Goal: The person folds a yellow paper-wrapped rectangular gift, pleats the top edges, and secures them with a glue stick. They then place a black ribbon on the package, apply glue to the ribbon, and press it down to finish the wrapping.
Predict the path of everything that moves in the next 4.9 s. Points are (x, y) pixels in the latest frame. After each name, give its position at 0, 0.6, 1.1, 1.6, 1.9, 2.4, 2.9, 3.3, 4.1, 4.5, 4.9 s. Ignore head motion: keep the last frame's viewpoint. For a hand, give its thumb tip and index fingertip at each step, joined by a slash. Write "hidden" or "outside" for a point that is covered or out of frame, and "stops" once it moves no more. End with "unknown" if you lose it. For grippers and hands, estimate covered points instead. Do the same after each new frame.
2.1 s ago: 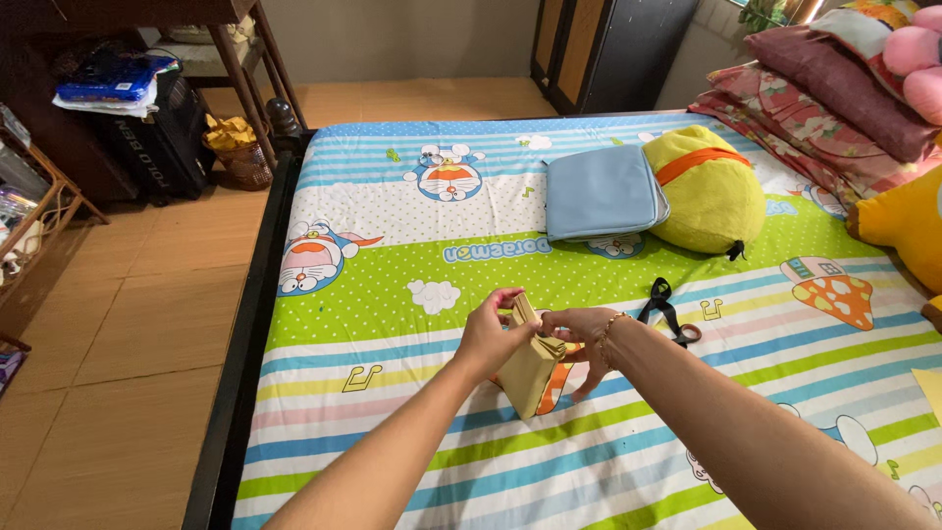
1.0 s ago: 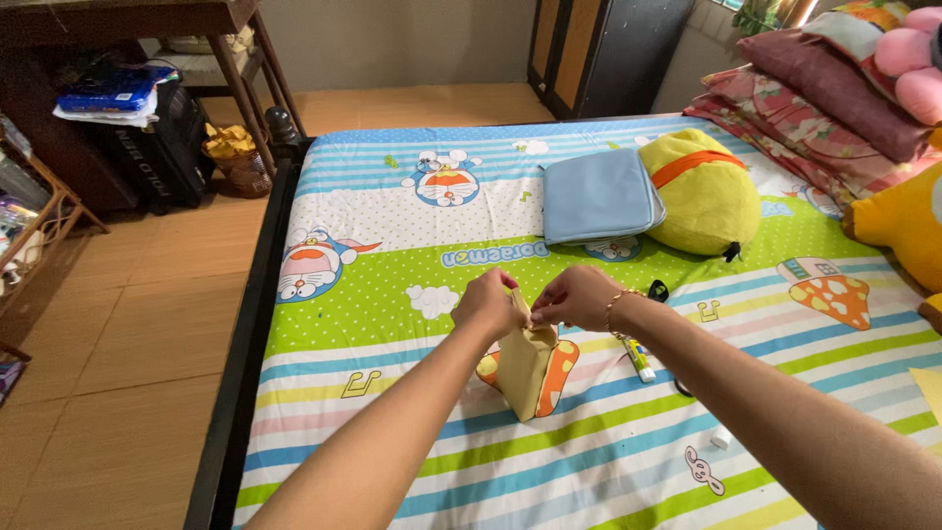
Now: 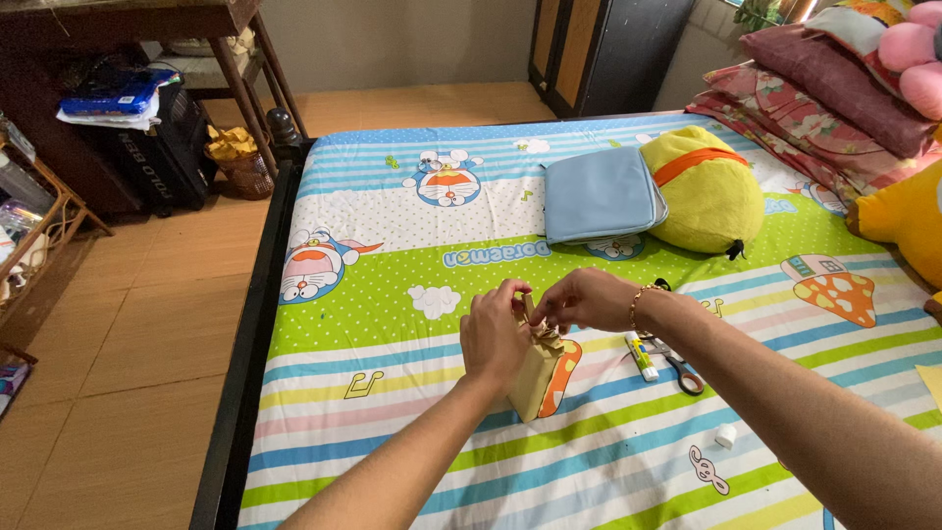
left hand: (531, 326)/(526, 291) (538, 325)/(528, 290) (539, 323)/(528, 292) (551, 331)/(539, 296) (555, 324)/(545, 294) (558, 333)/(546, 294) (547, 330)/(538, 293) (544, 323)/(532, 291) stops
right hand: (552, 320)/(533, 325) (555, 322)/(541, 321) (553, 329)/(545, 327) (550, 308)/(545, 307) (562, 311)/(552, 302) (567, 320)/(564, 309) (565, 331)/(555, 322) (573, 333)/(563, 325) (561, 332)/(546, 323) stops

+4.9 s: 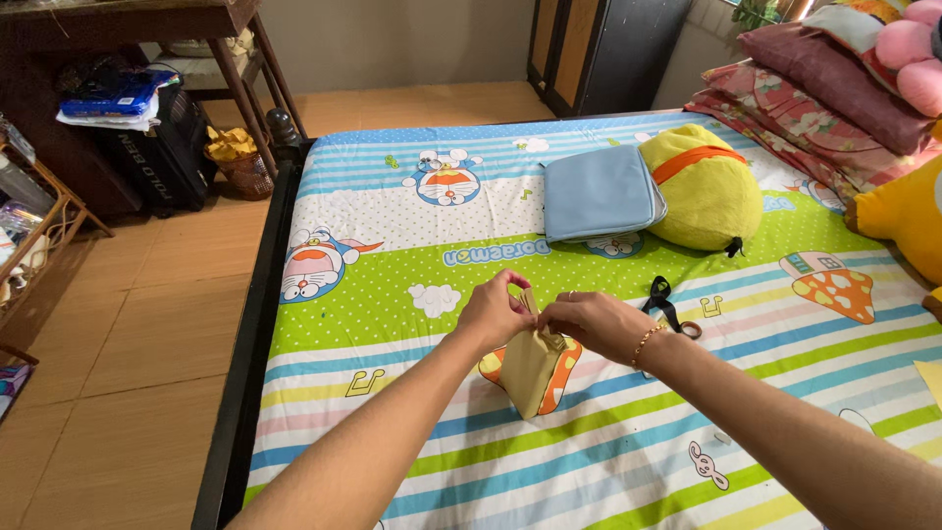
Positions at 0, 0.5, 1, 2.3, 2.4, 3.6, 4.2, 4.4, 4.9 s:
yellow and white glue stick: (645, 360) (645, 360) (645, 360) (645, 360) (645, 360) hidden (637, 348) (633, 345) (596, 293)
left hand: (541, 324)/(526, 288) (538, 302)/(537, 286) (531, 302)/(550, 268) (529, 317)/(526, 300) (525, 314)/(525, 297) (515, 317)/(513, 304) (545, 311)/(532, 303) (545, 315)/(539, 305) (570, 383)/(565, 288)
right hand: (554, 331)/(543, 324) (554, 309)/(552, 301) (548, 313)/(547, 309) (540, 322)/(538, 317) (539, 328)/(537, 319) (557, 305)/(553, 295) (631, 371)/(649, 368) (632, 360)/(641, 368) (588, 315)/(571, 318)

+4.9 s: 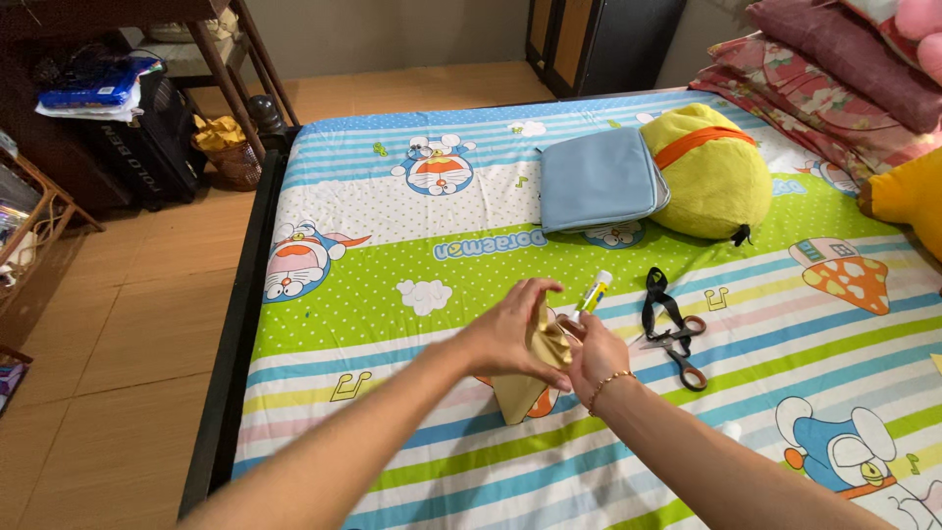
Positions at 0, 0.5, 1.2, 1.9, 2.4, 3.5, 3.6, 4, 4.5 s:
yellow and white glue stick: (592, 296) (573, 292) (557, 278) (520, 291) (513, 294) (547, 249) (544, 257) (523, 289) (517, 289)
left hand: (565, 392)/(559, 289) (585, 387)/(528, 292) (545, 349)/(501, 293) (550, 347)/(503, 292) (551, 355)/(500, 291) (555, 338)/(495, 290) (554, 340)/(500, 294) (556, 349)/(521, 303) (555, 354)/(516, 315)
right hand: (586, 314)/(568, 316) (573, 310)/(554, 315) (586, 275)/(582, 283) (517, 299)/(517, 278) (510, 305)/(512, 281) (542, 254)/(549, 237) (541, 259)/(546, 242) (521, 293)/(523, 276) (514, 294)/(517, 276)

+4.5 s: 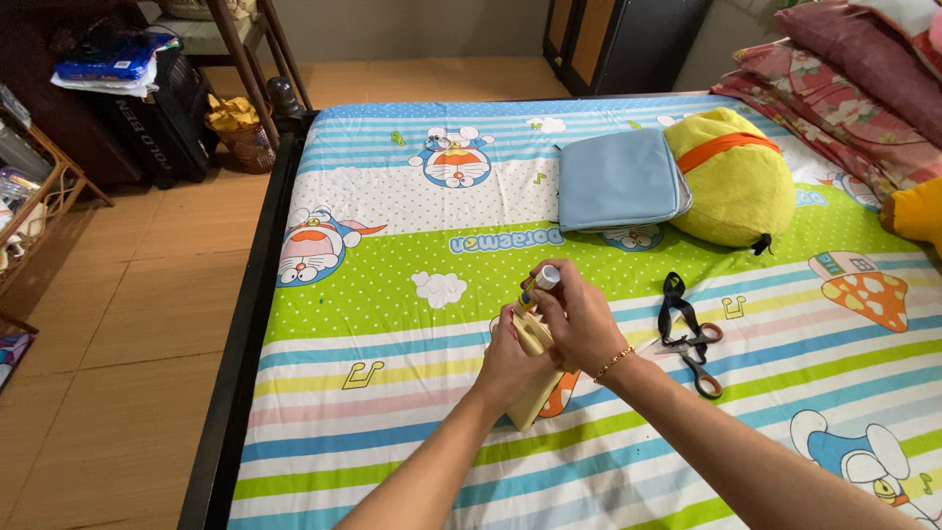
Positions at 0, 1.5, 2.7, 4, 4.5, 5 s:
yellow and white glue stick: (537, 287) (548, 292) (544, 275) (549, 261) (539, 275) (538, 278)
right hand: (534, 293)/(537, 274) (554, 288)/(553, 278) (550, 270)/(549, 264) (549, 255)/(554, 247) (535, 269)/(541, 263) (534, 275)/(539, 267)

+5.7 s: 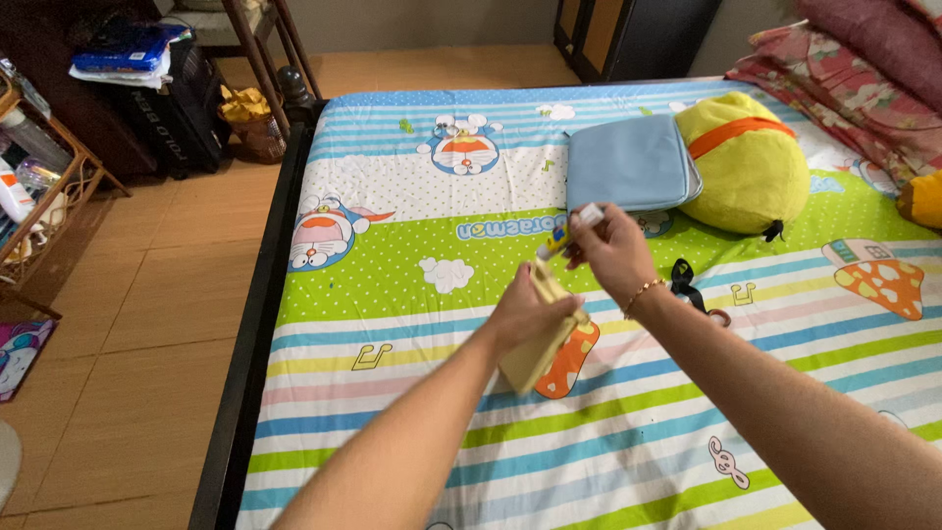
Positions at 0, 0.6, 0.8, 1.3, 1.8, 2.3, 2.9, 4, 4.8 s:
yellow paper-wrapped gift: (537, 334) (541, 328) (544, 333) (533, 333) (533, 332) (527, 333) (524, 334) (525, 333) (518, 327)
yellow and white glue stick: (568, 234) (573, 231) (576, 241) (563, 259) (564, 245) (566, 264) (561, 268) (642, 237) (663, 371)
left hand: (576, 303)/(549, 275) (581, 318)/(566, 277) (582, 329)/(563, 281) (565, 329)/(534, 270) (566, 332)/(541, 273) (557, 328)/(544, 276) (555, 328)/(531, 270) (556, 332)/(531, 273) (541, 278)/(535, 274)
right hand: (573, 219)/(572, 220) (578, 216)/(578, 206) (575, 230)/(576, 215) (560, 257)/(565, 238) (560, 242)/(569, 224) (567, 255)/(570, 246) (575, 269)/(566, 252) (656, 250)/(646, 241) (536, 333)/(539, 315)

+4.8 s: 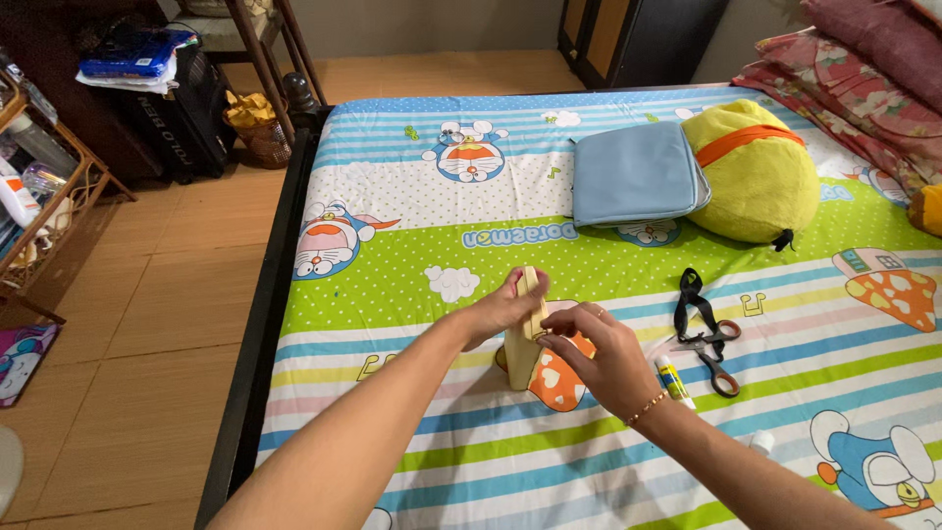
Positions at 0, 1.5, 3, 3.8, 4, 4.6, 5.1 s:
left hand: (549, 285)/(542, 280) (562, 327)/(560, 272) (554, 293)/(538, 230) (550, 276)/(556, 205) (545, 261)/(555, 206) (531, 276)/(574, 201) (536, 291)/(579, 207)
right hand: (543, 342)/(546, 323) (571, 287)/(569, 274) (568, 289)/(566, 284) (549, 279)/(548, 269) (545, 277)/(546, 269) (544, 282)/(542, 275) (544, 286)/(536, 276)

